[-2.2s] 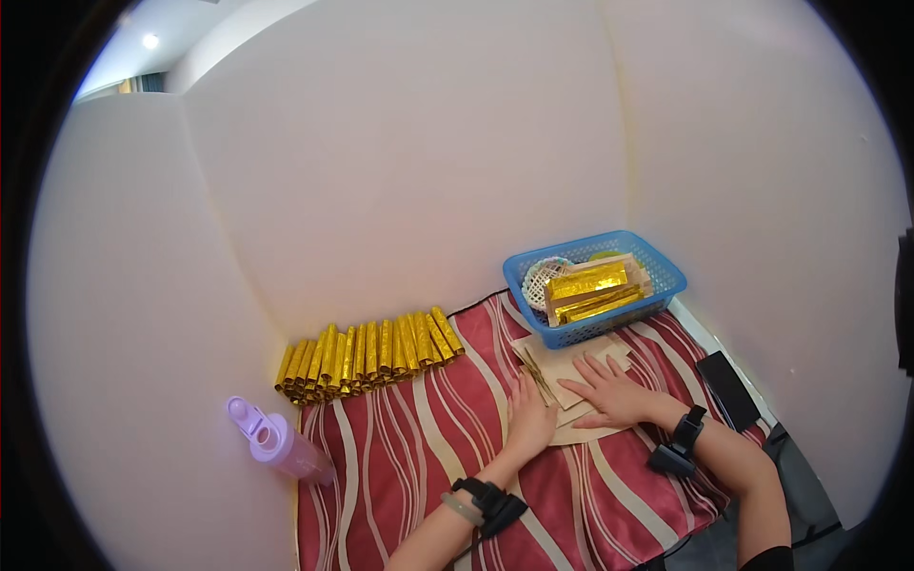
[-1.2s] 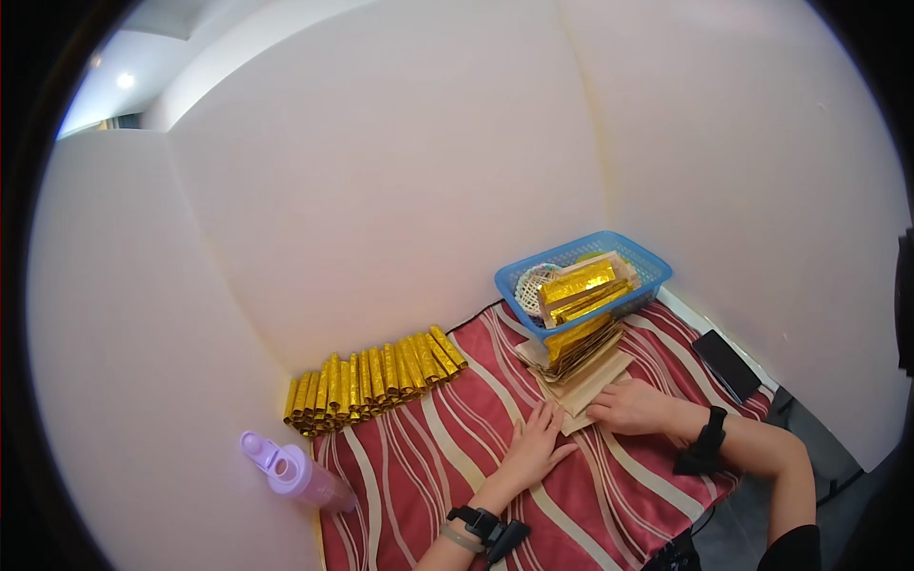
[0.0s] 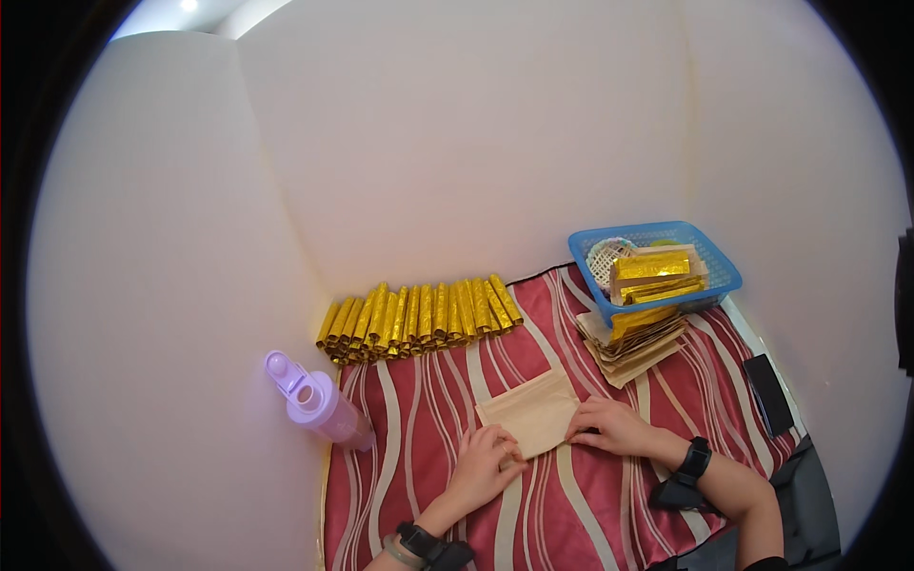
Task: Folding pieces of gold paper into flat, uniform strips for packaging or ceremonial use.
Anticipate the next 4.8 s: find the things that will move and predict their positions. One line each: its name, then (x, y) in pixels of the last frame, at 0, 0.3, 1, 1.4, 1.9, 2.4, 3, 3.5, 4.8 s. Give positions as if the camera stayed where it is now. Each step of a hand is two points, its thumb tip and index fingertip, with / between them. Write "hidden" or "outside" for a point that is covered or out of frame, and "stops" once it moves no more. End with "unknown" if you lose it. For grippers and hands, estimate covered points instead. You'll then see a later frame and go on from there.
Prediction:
gold foil paper sheet with tan backing: (530, 415) (522, 424) (529, 421) (550, 440) (547, 470) (552, 460) (550, 453) stops
left hand: (524, 464)/(516, 461) (507, 461)/(507, 452) (508, 468)/(516, 458) (525, 466)/(521, 436) (514, 462)/(527, 447) (530, 479)/(531, 452) (547, 494)/(537, 484) (535, 479)/(536, 469) (535, 478)/(536, 458)
right hand: (574, 444)/(570, 435) (571, 437)/(561, 416) (573, 450)/(570, 442) (547, 523)/(535, 510) (558, 467)/(550, 429) (577, 485)/(554, 428) (588, 477)/(574, 448) (578, 449)/(583, 436) (586, 461)/(580, 452)

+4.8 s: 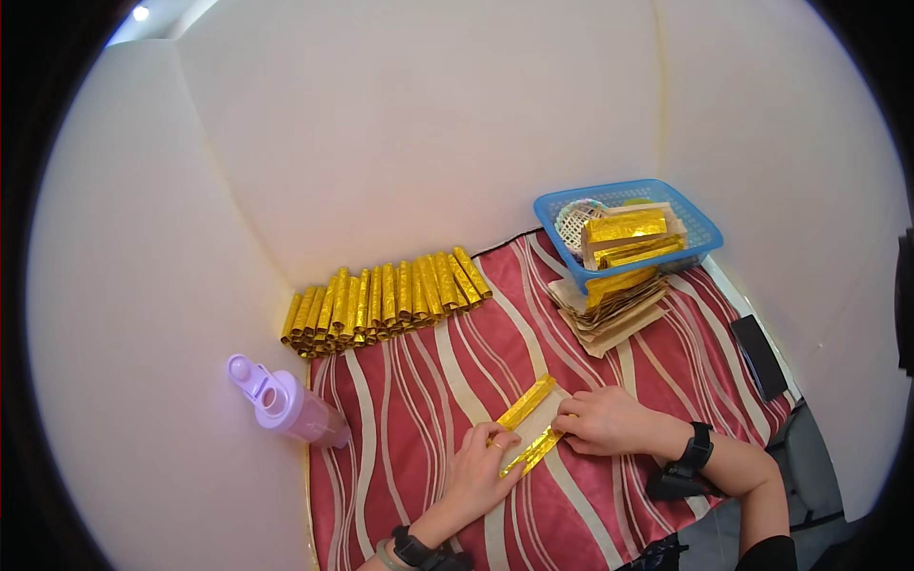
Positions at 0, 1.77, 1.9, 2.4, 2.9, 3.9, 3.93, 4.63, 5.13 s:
gold foil paper sheet with tan backing: (530, 427) (518, 429) (516, 429) (516, 424) (515, 425) (516, 421) (516, 418) (518, 412) (507, 405)
left hand: (520, 460)/(518, 439) (511, 479)/(500, 446) (512, 488)/(502, 465) (512, 480)/(503, 469) (509, 477)/(503, 469) (504, 475)/(499, 467) (500, 472)/(496, 464) (510, 466)/(499, 447) (480, 451)/(480, 446)
right hand: (572, 439)/(564, 429) (560, 467)/(549, 436) (562, 472)/(555, 444) (559, 457)/(557, 447) unknown

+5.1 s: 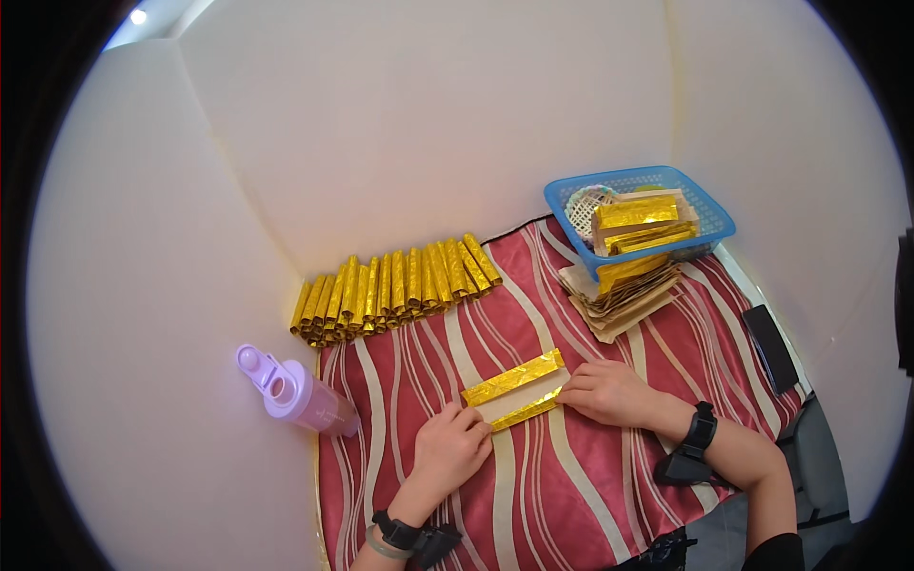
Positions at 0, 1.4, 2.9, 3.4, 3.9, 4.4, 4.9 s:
gold foil paper sheet with tan backing: (517, 393) (520, 403) (516, 406) (510, 406) (511, 414) (513, 410) (513, 407)
left hand: (489, 439)/(490, 434) (498, 436)/(493, 433) (505, 444)/(504, 435) (499, 436)/(503, 428) (507, 458)/(516, 444) (521, 466)/(518, 452) (514, 459)/(515, 446)
right hand: (573, 406)/(563, 399) (564, 413)/(568, 404) (557, 427)/(565, 414) (569, 421)/(557, 405) (572, 437)/(564, 430) (574, 443)/(569, 434) (563, 436)/(561, 427)

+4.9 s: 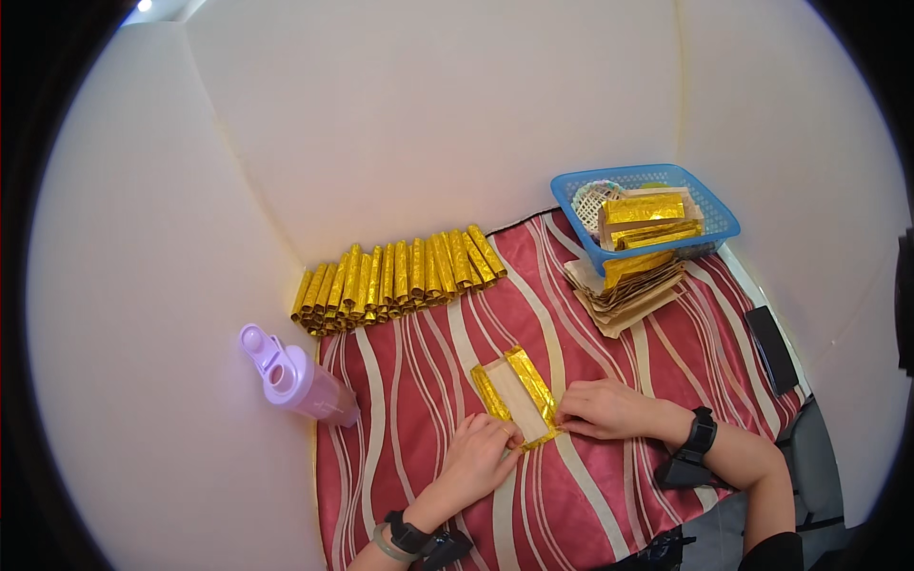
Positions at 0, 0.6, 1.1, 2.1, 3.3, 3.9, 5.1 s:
gold foil paper sheet with tan backing: (516, 400) (516, 400) (547, 393) (545, 406) (533, 411) stops
left hand: (515, 452)/(517, 440) (520, 455)/(519, 445) (507, 435)/(500, 423) (522, 443)/(501, 402) (509, 450)/(485, 408) (505, 451)/(482, 407) (504, 454)/(517, 414)
right hand: (565, 430)/(564, 421) (575, 433)/(573, 427) (543, 461)/(539, 452) (539, 449)/(556, 381) (526, 449)/(542, 379) (572, 381)/(571, 346) (568, 403)/(558, 363)

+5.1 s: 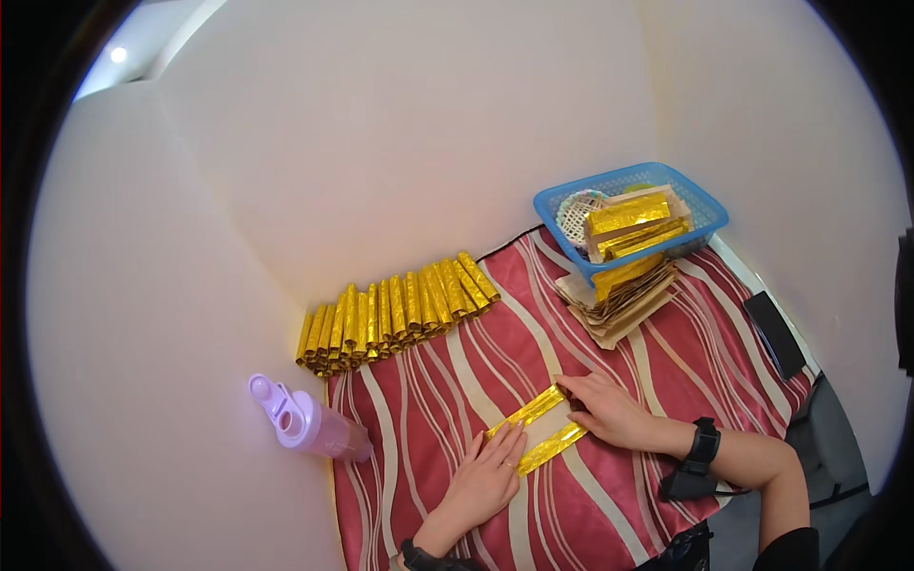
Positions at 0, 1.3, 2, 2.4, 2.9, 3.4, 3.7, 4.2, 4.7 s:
left hand: (515, 473)/(524, 433) (484, 453)/(481, 444) (512, 480)/(502, 470) (513, 484)/(503, 473) (508, 473)/(501, 471) (508, 473)/(498, 472) (508, 475)/(495, 470) (511, 476)/(509, 470) (507, 476)/(500, 469)
right hand: (572, 417)/(558, 380) (576, 426)/(558, 396) (585, 444)/(565, 408) (584, 441)/(586, 421) (578, 431)/(588, 420) (578, 430)/(589, 418) (580, 429)/(583, 411) (593, 433)/(590, 427) (583, 429)/(582, 420)

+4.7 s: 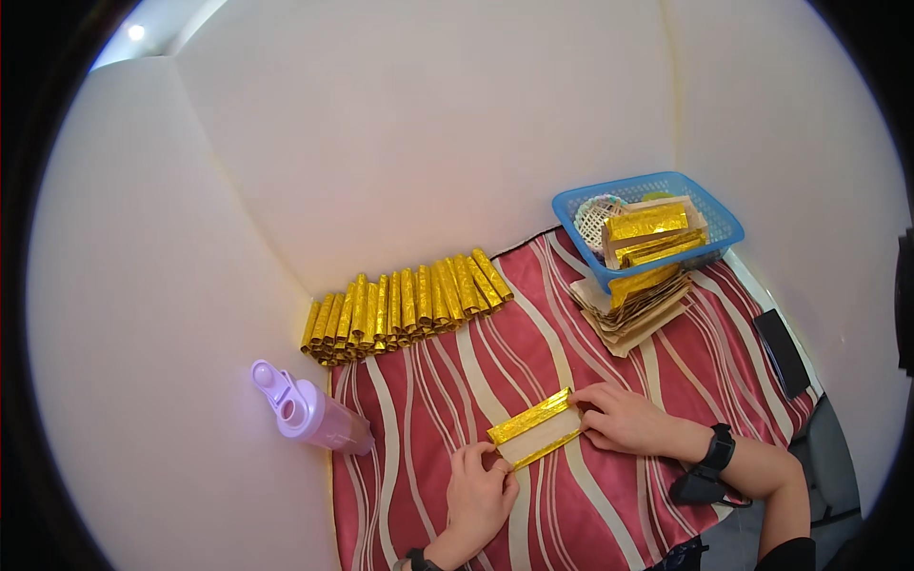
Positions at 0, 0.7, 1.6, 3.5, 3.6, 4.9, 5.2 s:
left hand: (509, 476)/(504, 469) (497, 442)/(491, 438) (491, 435)/(489, 425) (506, 453)/(534, 435) (506, 454)/(534, 436) (504, 454)/(535, 434) (511, 469)/(529, 440)
right hand: (590, 434)/(589, 424) (572, 404)/(572, 395) (571, 401)/(566, 391) (576, 416)/(554, 408) (577, 416)/(554, 408) (564, 446)/(541, 410) (564, 458)/(543, 399)

